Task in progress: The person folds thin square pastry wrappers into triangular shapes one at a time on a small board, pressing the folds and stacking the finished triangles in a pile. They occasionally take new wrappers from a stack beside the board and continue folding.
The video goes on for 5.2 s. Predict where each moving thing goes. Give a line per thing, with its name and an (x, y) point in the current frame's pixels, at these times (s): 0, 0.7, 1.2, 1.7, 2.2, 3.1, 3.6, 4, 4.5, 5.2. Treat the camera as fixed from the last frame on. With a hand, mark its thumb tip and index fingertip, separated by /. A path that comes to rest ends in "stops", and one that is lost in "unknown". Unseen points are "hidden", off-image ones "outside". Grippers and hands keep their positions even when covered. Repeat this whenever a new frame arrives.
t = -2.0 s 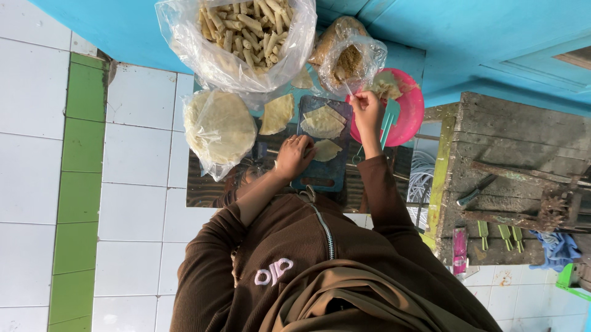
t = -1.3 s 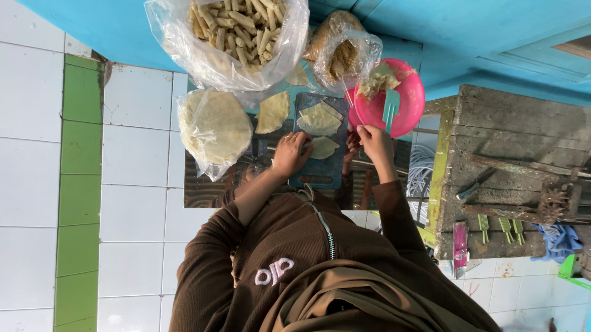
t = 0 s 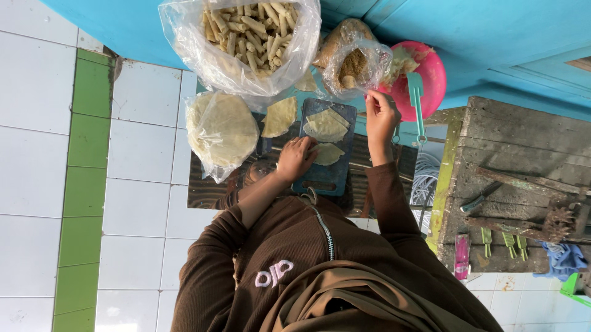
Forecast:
small clear plastic spoon: (356, 86) (359, 91) (338, 157) (338, 161) (364, 79) (352, 100) stops
left hand: (318, 152)/(314, 144) (320, 157)/(316, 142) (323, 164)/(315, 140) (325, 163)/(316, 141) (313, 161)/(311, 144) (313, 161)/(312, 144) (313, 161)/(312, 142) (314, 161)/(312, 142) (314, 162)/(312, 142) (314, 164)/(318, 159)
right hand: (370, 95)/(372, 92) (373, 104)/(375, 99) (354, 167)/(354, 161) (355, 173)/(353, 169) (373, 91)/(380, 82) (351, 163)/(353, 145) (338, 176)/(335, 152) (337, 183)/(327, 161) (351, 155)/(357, 143) (329, 157)/(331, 153)

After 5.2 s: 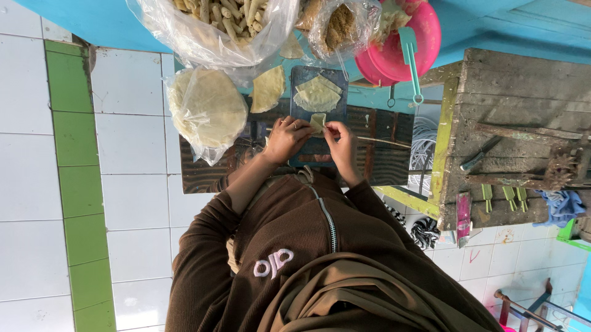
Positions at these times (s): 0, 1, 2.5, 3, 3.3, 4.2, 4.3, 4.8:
right hand: (323, 127)/(325, 123) (323, 132)/(321, 127) (321, 141)/(322, 129) (323, 131)/(324, 128) (322, 124)/(327, 121) (318, 131)/(325, 128) (322, 132)/(325, 128) (319, 137)/(322, 134)

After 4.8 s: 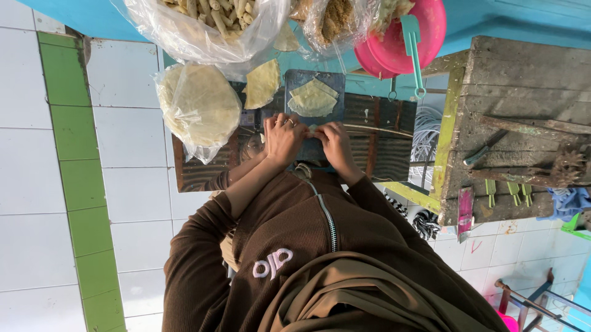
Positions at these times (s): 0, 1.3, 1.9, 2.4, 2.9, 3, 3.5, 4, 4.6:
small clear plastic spoon: (340, 57) (340, 57) (340, 57) (340, 57) (340, 57) (340, 57) (337, 51) (338, 46) (337, 96)
thin pastry wrapper: (312, 101) (312, 101) (312, 101) (311, 99) (353, 95) (352, 99) (321, 119) stops
left hand: (309, 134)/(306, 131) (303, 120)/(296, 114) (290, 99)/(284, 86) (299, 91)/(290, 89) (295, 101)/(292, 94) (292, 103)/(292, 95) (305, 122)/(298, 116) (306, 121)/(301, 115) (310, 124)/(299, 104)
right hand: (317, 133)/(319, 130) (320, 135)/(319, 128) (328, 29)/(326, 13) (307, 102)/(309, 97) (363, 88)/(361, 84) (354, 96)/(354, 90) (336, 53)/(341, 48) (337, 48)/(337, 45) (354, 113)/(352, 109)

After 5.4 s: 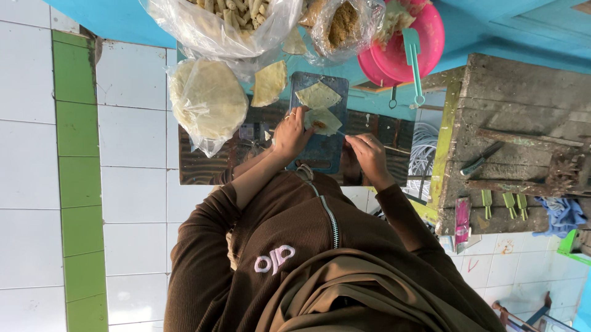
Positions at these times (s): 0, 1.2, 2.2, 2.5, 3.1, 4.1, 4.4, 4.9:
small clear plastic spoon: (338, 132) (350, 108) stops
left hand: (314, 129)/(307, 108) (308, 133)/(311, 121) (310, 121)/(310, 117) (309, 128)/(315, 123) (314, 122)/(311, 118) (314, 116)/(312, 113) (316, 117)/(313, 114) (313, 127)/(310, 123)
right hand: (350, 141)/(349, 136) (329, 121)/(340, 120) (319, 130)/(320, 125) (325, 135)/(322, 123) (320, 119)/(322, 115) (324, 117)/(325, 114) (322, 116)/(324, 113) (319, 127)/(326, 125)

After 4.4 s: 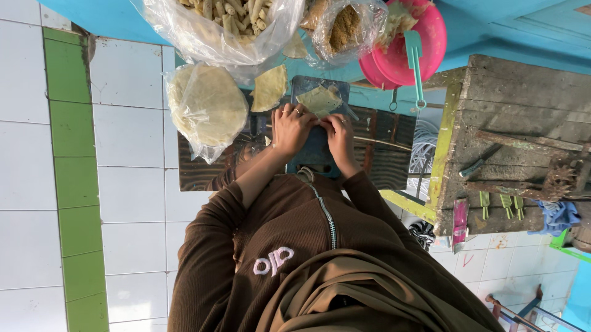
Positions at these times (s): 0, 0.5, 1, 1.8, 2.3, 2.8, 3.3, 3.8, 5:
small clear plastic spoon: (351, 113) (351, 113) (351, 113) (346, 100) (344, 92) (347, 95) (345, 49) (346, 46) (346, 42)
thin pastry wrapper: (320, 120) (319, 130) (321, 128) (316, 97) hidden hidden hidden hidden hidden
left hand: (316, 122)/(314, 119) (314, 131)/(311, 128) (317, 127)/(312, 126) (308, 102)/(299, 90) (304, 102)/(300, 98) (309, 104)/(301, 96) (308, 104)/(302, 96) (307, 105)/(302, 96) (312, 113)/(305, 94)
right hand: (323, 121)/(325, 118) (319, 131)/(327, 129) (325, 127)/(332, 125) (324, 101)/(321, 89) (338, 96)/(345, 86) (346, 105)/(354, 104) (343, 50)/(348, 55) (350, 54)/(354, 59) (354, 60)/(359, 49)

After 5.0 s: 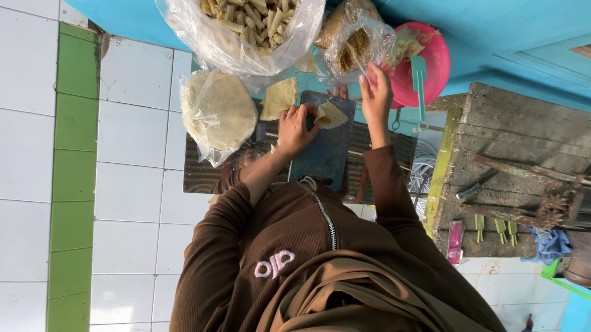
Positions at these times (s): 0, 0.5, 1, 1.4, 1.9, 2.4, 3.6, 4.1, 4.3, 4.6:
small clear plastic spoon: (356, 61) (354, 79) stops
thin pastry wrapper: (330, 115) (327, 113) (327, 111) (328, 112) (326, 110) (326, 109) (326, 108) (327, 105) stops
left hand: (319, 126)/(314, 107) (316, 128)/(318, 118) (318, 123)/(319, 119) (317, 124)/(319, 120) (318, 116)/(315, 114) (314, 117)/(321, 111) (323, 108)/(318, 107) (326, 108)/(321, 107) (326, 101)/(322, 101) (328, 93)/(318, 92)
right hand: (363, 79)/(368, 69) (337, 117)/(343, 117) (330, 124)/(334, 114) (333, 123)/(335, 112) (326, 124)/(331, 107) (331, 111)/(333, 109) (331, 109)/(332, 106) (331, 109)/(332, 105) (334, 104)/(335, 101) (335, 96)/(338, 93)

